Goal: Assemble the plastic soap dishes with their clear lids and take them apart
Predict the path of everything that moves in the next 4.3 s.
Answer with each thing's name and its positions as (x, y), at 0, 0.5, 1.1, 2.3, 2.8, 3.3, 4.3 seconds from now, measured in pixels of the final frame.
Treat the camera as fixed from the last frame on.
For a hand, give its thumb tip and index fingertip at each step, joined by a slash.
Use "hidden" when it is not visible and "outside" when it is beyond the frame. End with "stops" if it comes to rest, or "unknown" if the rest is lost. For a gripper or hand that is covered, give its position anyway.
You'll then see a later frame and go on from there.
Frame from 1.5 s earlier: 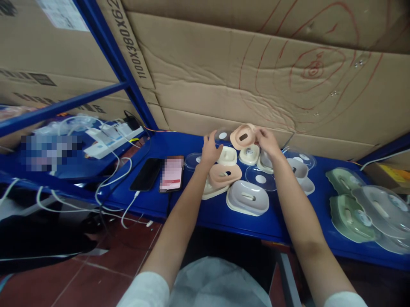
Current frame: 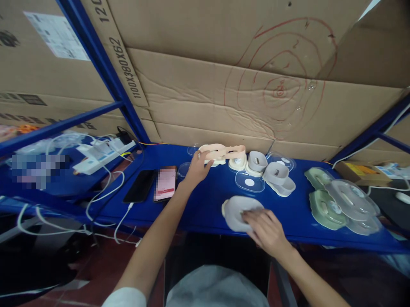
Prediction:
gray soap dish tray: (244, 213) (252, 159) (251, 157) (251, 157) (251, 157) (253, 156) (257, 156)
cream soap dish base: (225, 210) (238, 192) (252, 171) hidden hidden hidden hidden
cream soap dish base: (217, 162) (218, 173) stops
gray soap dish tray: (351, 200) (351, 200) (349, 197) (208, 196) (202, 195) (232, 156) (235, 149)
cream soap dish base: hidden hidden hidden (212, 207) (195, 203) (216, 200) (219, 146)
clear plastic lid: (352, 197) (352, 197) (351, 194) (235, 148) hidden hidden hidden
left hand: (212, 161)/(209, 152) (209, 182)/(201, 170) (212, 197)/(209, 181) (208, 200)/(195, 185) (204, 193)/(193, 184) (224, 207)/(208, 188) (222, 157)/(217, 147)
right hand: (249, 227)/(239, 217) (256, 167)/(257, 155) (337, 198)/(376, 189) (230, 155)/(236, 142) (210, 204)/(204, 197) (242, 162)/(239, 156) (241, 161)/(237, 157)

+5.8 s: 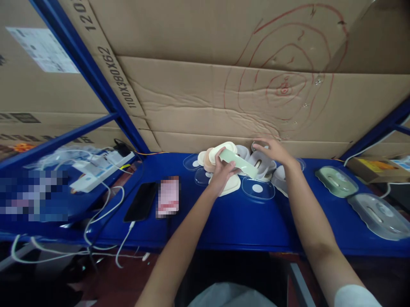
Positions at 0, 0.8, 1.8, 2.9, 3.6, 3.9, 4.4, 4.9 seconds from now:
gray soap dish tray: (381, 217) (381, 217) (381, 217) (298, 230) (228, 220) (222, 212) (260, 150) (257, 154)
cream soap dish base: hidden hidden hidden (295, 250) (232, 238) (220, 225) (223, 220) (224, 219)
clear plastic lid: (382, 214) (382, 214) (382, 214) (300, 225) (263, 149) stops
green soap dish tray: (237, 160) (258, 141) (267, 158) stops
cream soap dish base: (238, 170) (233, 164) (268, 155) stops
left hand: (235, 161)/(225, 147) (234, 162)/(219, 146) (236, 161)/(225, 149) (296, 259)/(266, 205) (225, 221)/(213, 198) (219, 217)/(208, 193) (229, 223)/(207, 200) (224, 223)/(206, 198)
right hand: (251, 146)/(249, 144) (256, 146)/(255, 145) (281, 136)/(276, 132) (308, 246)/(313, 226) (252, 158)/(250, 148) (236, 235)/(221, 218) (260, 165)/(255, 160) (238, 214)/(231, 191)

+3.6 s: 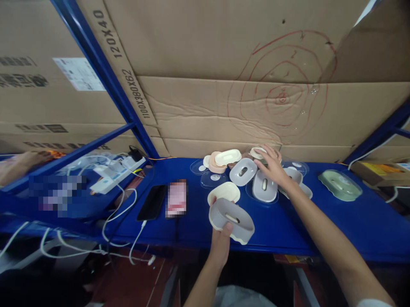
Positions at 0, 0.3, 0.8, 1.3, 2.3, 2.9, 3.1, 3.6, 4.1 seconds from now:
cream soap dish base: (224, 193) (224, 193) (224, 193) (224, 193) (221, 201) (224, 178) (233, 174) stops
gray soap dish tray: (232, 219) (226, 210) (261, 154) (259, 158) (259, 158) (259, 158) (259, 158) (259, 158) (224, 206)
cream soap dish base: (236, 239) (225, 226) (228, 221) (229, 221) (227, 156) stops
green soap dish tray: (340, 186) (340, 186) (340, 186) (340, 186) (340, 186) (326, 181) (323, 180) stops
clear plastic lid: (341, 183) (341, 183) (341, 183) (341, 183) (341, 183) (327, 179) (323, 179) stops
left hand: (229, 219)/(218, 200) (223, 214)/(213, 194) (233, 222)/(212, 201) (228, 221)/(212, 199) (214, 214)/(219, 210) (216, 191)/(217, 188) (231, 185)/(229, 178) (240, 192)/(237, 182) (227, 220)/(223, 206)
right hand: (254, 162)/(252, 152) (239, 231)/(225, 215) (262, 168)/(256, 163) (241, 214)/(234, 192) (283, 149)/(280, 144) (319, 183)/(332, 174) (318, 183)/(331, 174) (319, 181)/(332, 174) (322, 180)/(332, 172)

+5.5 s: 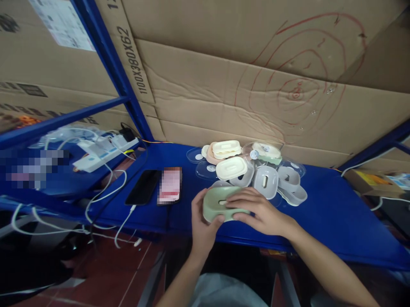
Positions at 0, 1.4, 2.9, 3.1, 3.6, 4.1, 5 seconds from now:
cream soap dish base: (231, 168) (227, 200) (237, 220) hidden hidden hidden hidden
gray soap dish tray: (220, 185) hidden (236, 213) (229, 217) (224, 215) (225, 216) (299, 230)
green soap dish tray: (224, 204) (256, 146) stops
cream soap dish base: (215, 220) (204, 179) stops
clear plastic lid: (255, 154) (255, 154) (255, 154) (255, 154) (234, 176) (222, 213) (299, 227)
left hand: (224, 214)/(206, 191) (227, 218)/(211, 195) (228, 229)/(235, 224) (223, 231)/(225, 228) (220, 228)/(221, 226) (218, 227)/(218, 201) (214, 213)/(217, 200)
right hand: (232, 220)/(222, 209) (239, 216)/(236, 209) (254, 223)/(247, 212) (234, 197)/(236, 183) (231, 188)/(238, 167) (237, 230)/(227, 215) (301, 245)/(303, 224)

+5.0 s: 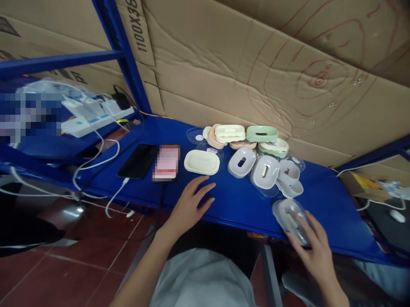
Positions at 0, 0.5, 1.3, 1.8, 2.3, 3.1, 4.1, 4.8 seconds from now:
gray soap dish tray: (265, 171) (265, 171) (257, 183) (225, 191) (222, 193) (224, 193) (224, 195) (223, 197)
gray soap dish tray: (291, 221) (318, 186) (314, 184) stops
cream soap dish base: (202, 162) (202, 162) (224, 197) (226, 205) (224, 204) hidden hidden hidden
clear plastic lid: (292, 218) (318, 184) (314, 180) stops
clear plastic lid: (265, 188) (265, 188) (265, 188) (265, 188) (265, 188) (264, 194) (224, 193) (224, 194)
left hand: (211, 196)/(216, 184) (209, 188)/(209, 176) (223, 210)/(233, 205) (216, 208)/(219, 198) (214, 208)/(215, 202) (216, 208)/(217, 202) (217, 212)/(219, 191) (218, 212)/(219, 186)
right hand: (290, 234)/(296, 216) (313, 184)/(322, 178) (263, 206)/(257, 199) (244, 210)/(234, 201) (242, 210)/(236, 197) (268, 205)/(267, 198) (240, 187)/(233, 178) (231, 185)/(224, 179)

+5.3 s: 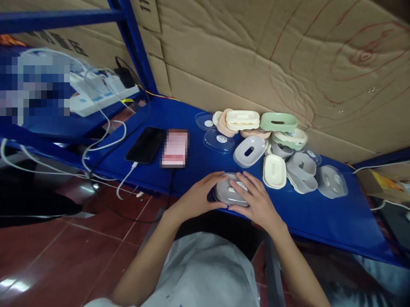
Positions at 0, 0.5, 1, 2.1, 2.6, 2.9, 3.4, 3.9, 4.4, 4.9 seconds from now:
gray soap dish tray: (231, 191) (237, 196) (240, 199) (350, 205) stops
cream soap dish base: (274, 171) (274, 171) (274, 171) (274, 171) (274, 171) (274, 171) (274, 171) (275, 176) (257, 193) (253, 186)
gray soap dish tray: (250, 151) (250, 151) (250, 151) (235, 172) (233, 164) (233, 170) (228, 163) (225, 161) stops
clear plastic lid: (232, 188) (239, 194) (242, 196) (352, 204) stops
gray soap dish tray: (302, 166) (302, 166) (302, 166) (302, 166) (275, 175) (234, 188) (233, 183) (236, 182) (244, 180) (249, 178)
left hand: (227, 205)/(230, 178) (228, 209)/(234, 182) (231, 211)/(237, 183) (228, 187)/(233, 179) (219, 180)/(225, 171) (221, 184)/(229, 177) (219, 177)/(224, 169) (228, 194)/(230, 189) (231, 189)/(236, 184) (234, 192)/(244, 180)
right hand: (230, 207)/(229, 182) (234, 212)/(232, 194) (237, 212)/(236, 194) (311, 188)/(319, 177) (273, 198)/(274, 185) (256, 197)/(251, 186) (246, 202)/(247, 184) (263, 188)/(264, 185) (248, 201)/(261, 181) (250, 197)/(254, 184)

